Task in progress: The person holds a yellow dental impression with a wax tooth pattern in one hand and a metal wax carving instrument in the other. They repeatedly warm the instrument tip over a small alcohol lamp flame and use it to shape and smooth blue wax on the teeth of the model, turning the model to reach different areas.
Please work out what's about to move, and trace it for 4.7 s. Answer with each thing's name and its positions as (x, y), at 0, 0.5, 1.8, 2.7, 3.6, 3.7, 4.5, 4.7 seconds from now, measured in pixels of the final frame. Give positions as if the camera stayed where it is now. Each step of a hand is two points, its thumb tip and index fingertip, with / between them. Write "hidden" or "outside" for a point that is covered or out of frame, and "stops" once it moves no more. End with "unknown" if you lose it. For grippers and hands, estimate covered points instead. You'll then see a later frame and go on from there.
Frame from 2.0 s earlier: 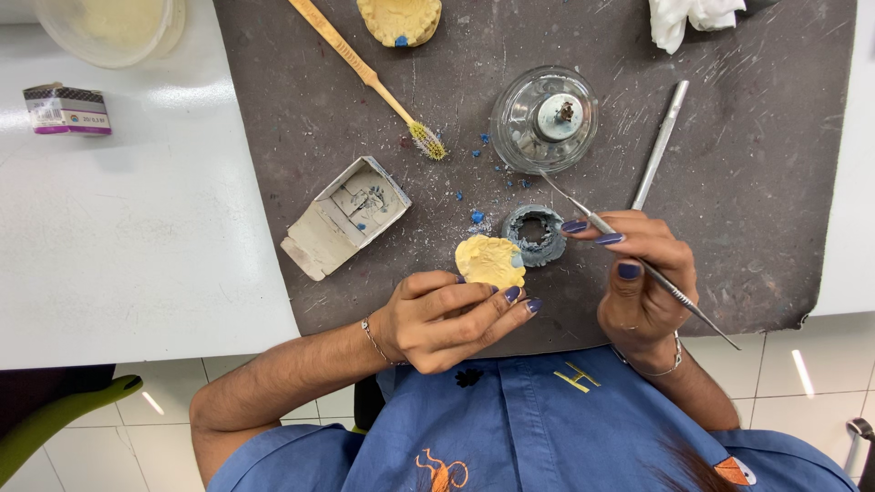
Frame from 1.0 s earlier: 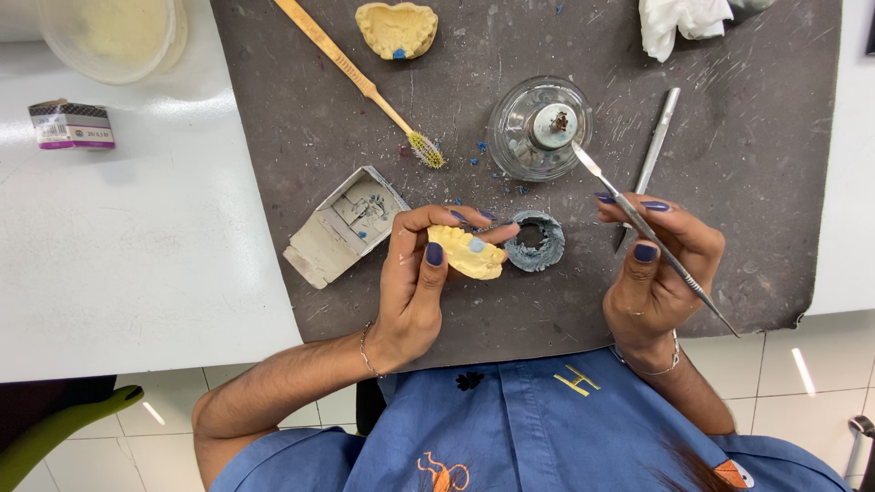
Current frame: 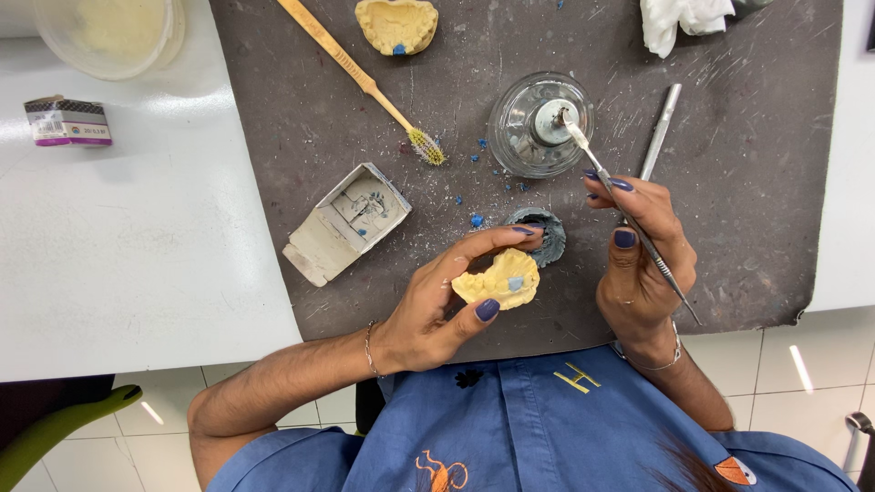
metal wax carving spatula: (633, 223) (699, 224) (707, 192) (733, 54) (737, 84) (734, 87) (693, 242) (695, 259)
left hand: (494, 302)/(520, 238) (467, 304)/(509, 238) (486, 297)/(530, 243) (513, 304)/(523, 231) (521, 305)/(499, 220) (522, 303)/(500, 218) (537, 313)/(515, 221) (532, 323)/(523, 224)
right hand: (614, 229)/(617, 191) (682, 225)/(655, 227) (698, 199)/(679, 198) (700, 76)/(704, 56) (719, 101)/(719, 79) (722, 104)/(720, 85) (645, 265)/(644, 243) (647, 272)/(648, 256)

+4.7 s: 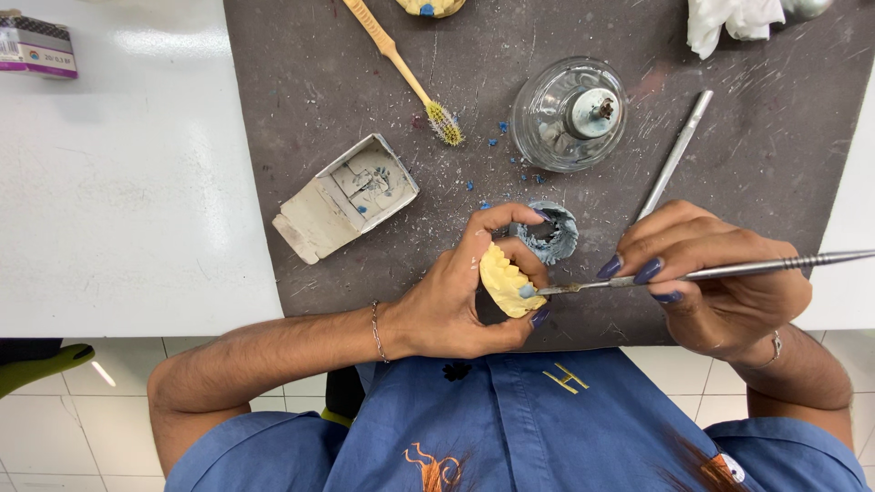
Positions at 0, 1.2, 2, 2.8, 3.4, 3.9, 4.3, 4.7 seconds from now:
metal wax carving spatula: (711, 273) (710, 276) (713, 283) (712, 280) (710, 294) (710, 302) stops
right hand: (661, 282)/(661, 265) (632, 286)/(645, 268) (636, 290)/(648, 272) (629, 285)/(642, 270) (620, 297)/(639, 280) stops

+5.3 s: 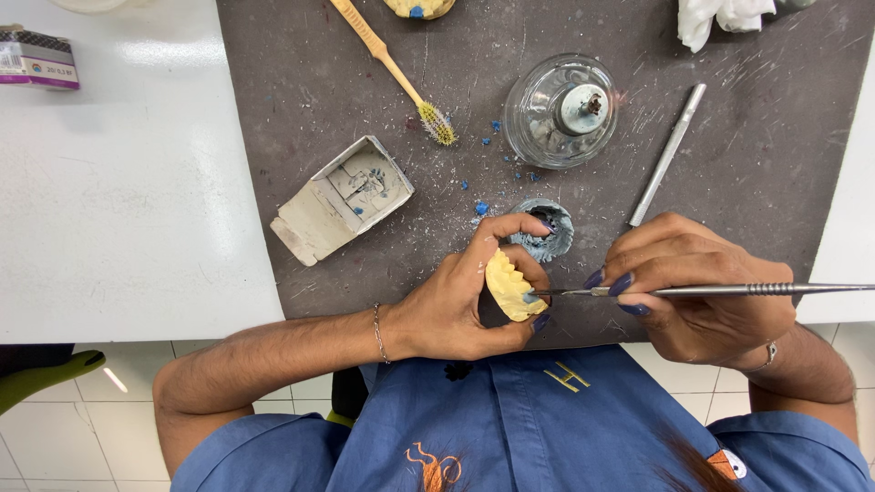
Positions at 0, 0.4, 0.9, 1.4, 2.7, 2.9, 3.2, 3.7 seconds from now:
yellow dental model with pale blue wax tooth: (513, 287) (513, 285) (512, 284) (510, 280) (506, 295) (506, 308) (508, 318) (509, 293)
metal wax carving spatula: (708, 290) (712, 293) (750, 291) (722, 258) (783, 264) (775, 265) (767, 268) (750, 267)
left hand: (532, 326)/(538, 230) (532, 326)/(539, 228) (538, 322)/(532, 234) (528, 314)/(517, 241) (523, 324)/(490, 293) (523, 330)/(488, 310) (519, 345)/(484, 329) (534, 331)/(526, 278)
right hand: (617, 295)/(636, 278) (619, 296)/(636, 279) (694, 292)/(714, 264) (689, 262)/(679, 238) (792, 282)/(780, 252) (770, 284)/(770, 258) (764, 282)/(765, 257) (753, 283)/(750, 252)

